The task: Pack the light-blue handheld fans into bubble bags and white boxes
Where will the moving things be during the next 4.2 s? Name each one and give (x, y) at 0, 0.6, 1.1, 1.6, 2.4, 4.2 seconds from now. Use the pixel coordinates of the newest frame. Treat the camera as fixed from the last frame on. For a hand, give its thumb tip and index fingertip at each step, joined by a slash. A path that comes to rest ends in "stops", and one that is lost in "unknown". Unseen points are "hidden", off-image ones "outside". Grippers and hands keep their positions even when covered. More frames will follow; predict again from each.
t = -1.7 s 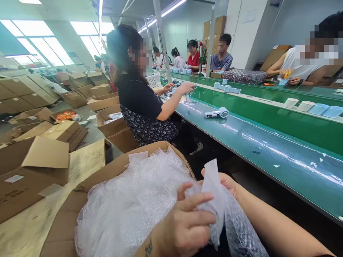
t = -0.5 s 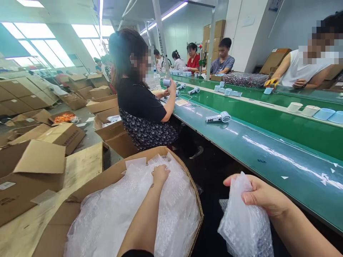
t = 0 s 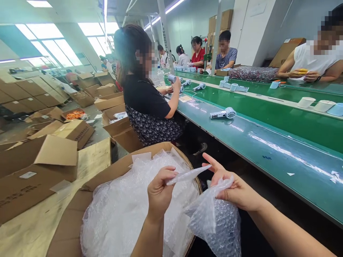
stack of bubble bags: (217, 218) (250, 213) (221, 223) (238, 218) (281, 224) (245, 213)
left hand: (178, 178)/(175, 179) (150, 195)/(145, 193) (176, 196)/(163, 197) (207, 230)/(191, 220) (182, 179)/(183, 174) (171, 193)/(174, 188)
right hand: (215, 194)/(213, 189) (253, 185)/(241, 161) (214, 187)/(209, 177) unknown

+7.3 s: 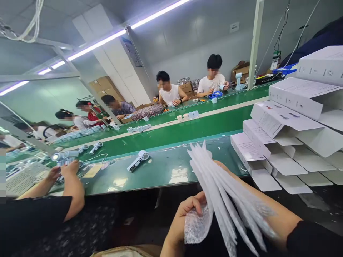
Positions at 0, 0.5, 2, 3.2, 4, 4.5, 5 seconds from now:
stack of bubble bags: (225, 196) (197, 159) (197, 153) stops
light-blue handheld fan: (138, 161) (138, 161) (190, 150) (209, 182) (202, 197) (210, 214) (208, 235)
single bubble bag: hidden hidden hidden (190, 151) (183, 175) (178, 202) (208, 235)
left hand: (202, 214)/(198, 216) (179, 166)/(176, 155) (187, 155)/(188, 153) (186, 170)/(191, 166) (180, 192)/(180, 190) (194, 215)/(197, 216) unknown
right hand: (203, 156)/(196, 163) (191, 139)/(194, 137) (185, 142)/(187, 140) (202, 166)/(201, 167) (196, 181)/(198, 181) (205, 201)/(209, 204) (218, 220)/(226, 231)

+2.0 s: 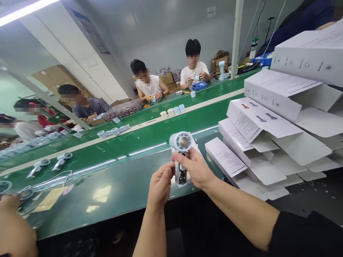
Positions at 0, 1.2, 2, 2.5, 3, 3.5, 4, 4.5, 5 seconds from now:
light-blue handheld fan: (181, 157) (214, 203) (206, 231) (217, 246) outside outside (145, 256) (72, 192) (108, 187)
single bubble bag: hidden (183, 164) (176, 196) (173, 234) outside outside outside (42, 213) (100, 193)
white product box: (225, 158) (225, 158) (225, 158) (225, 158) (225, 158) (227, 162) (220, 160) (155, 185) (139, 194)
left hand: (179, 168)/(180, 163) (180, 192)/(187, 186) (176, 223)/(175, 219) (198, 252)/(201, 252) unknown
right hand: (175, 154)/(178, 148) (201, 183)/(198, 181) (196, 205)/(197, 201) (208, 222)/(212, 225) outside (236, 197)/(238, 183) (253, 204)/(251, 207) (154, 181)/(148, 170) (144, 187)/(134, 172)

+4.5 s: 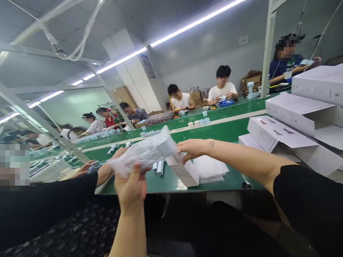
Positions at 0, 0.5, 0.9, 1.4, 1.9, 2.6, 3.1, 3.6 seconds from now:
light-blue handheld fan: (147, 152) (158, 158) (170, 158) hidden hidden hidden hidden hidden
light-blue handheld fan: (161, 166) (161, 166) (161, 166) (161, 166) (164, 160) (214, 174) (209, 180) (207, 179)
single bubble bag: (144, 153) (157, 158) (170, 156) hidden hidden hidden hidden hidden
white product box: (183, 168) (173, 170) (176, 170) (170, 134) (199, 126) (222, 119) stops
left hand: (140, 162)/(132, 157) (148, 158)/(152, 155) (165, 161)/(169, 155) (145, 153)/(146, 152) (164, 162)/(163, 166) (193, 173)/(197, 175) (190, 168)/(190, 171) (190, 175)/(192, 177)
right hand: (183, 164)/(180, 157) (175, 169)/(170, 157) (175, 171)/(170, 153) (171, 134)/(173, 121) (195, 124)/(200, 116) (210, 168)/(207, 169) (204, 179)/(203, 175) (202, 175)/(203, 168)

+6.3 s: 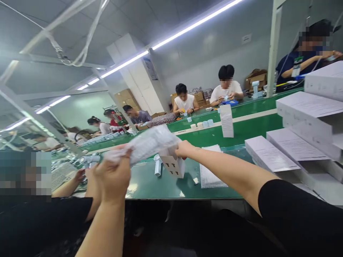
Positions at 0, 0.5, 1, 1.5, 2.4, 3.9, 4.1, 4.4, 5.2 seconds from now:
light-blue handheld fan: (165, 157) (162, 151) (165, 155) (167, 148) (167, 157) hidden hidden hidden hidden
light-blue handheld fan: (158, 165) (158, 165) (158, 165) (158, 165) (158, 165) (157, 160) (155, 160) (166, 146) (244, 189)
single bubble bag: (166, 157) (162, 151) (165, 155) (168, 145) (167, 157) hidden hidden hidden hidden
white product box: (173, 161) (173, 167) (177, 169) (176, 167) (174, 164) (192, 130) (190, 134) (198, 131) (198, 131)
right hand: (177, 154)/(179, 156) (171, 157)/(175, 162) (170, 170)/(164, 151) (166, 159)/(166, 146) (175, 156)/(167, 136) (190, 132)/(192, 122) (190, 136)/(192, 125) (186, 133)/(188, 135) (240, 184)/(228, 177)

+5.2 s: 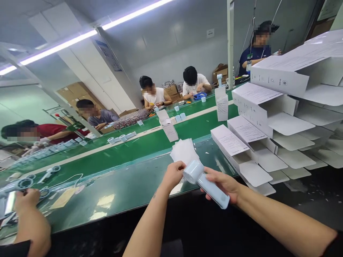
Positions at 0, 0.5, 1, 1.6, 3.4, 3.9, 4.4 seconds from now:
light-blue handheld fan: (205, 183) (203, 183) (201, 184) (200, 176) (135, 186) (133, 187) (58, 182)
single bubble bag: (182, 156) (181, 154) (183, 159) (171, 159) (132, 185) (129, 188) (45, 189)
white product box: (247, 131) (247, 131) (247, 131) (247, 131) hidden (209, 149) (152, 168)
left hand: (185, 172)/(186, 173) (183, 170)/(185, 173) (181, 175)/(181, 175) (189, 176)/(192, 175) (127, 171)/(115, 166) (117, 178)/(110, 176) (44, 194)/(16, 187)
right hand: (206, 176)/(197, 170) (198, 176)/(197, 172) (197, 176)/(195, 169) (196, 168)/(197, 164) (140, 162)/(144, 160) (209, 145)/(210, 147) (147, 160)/(148, 161)

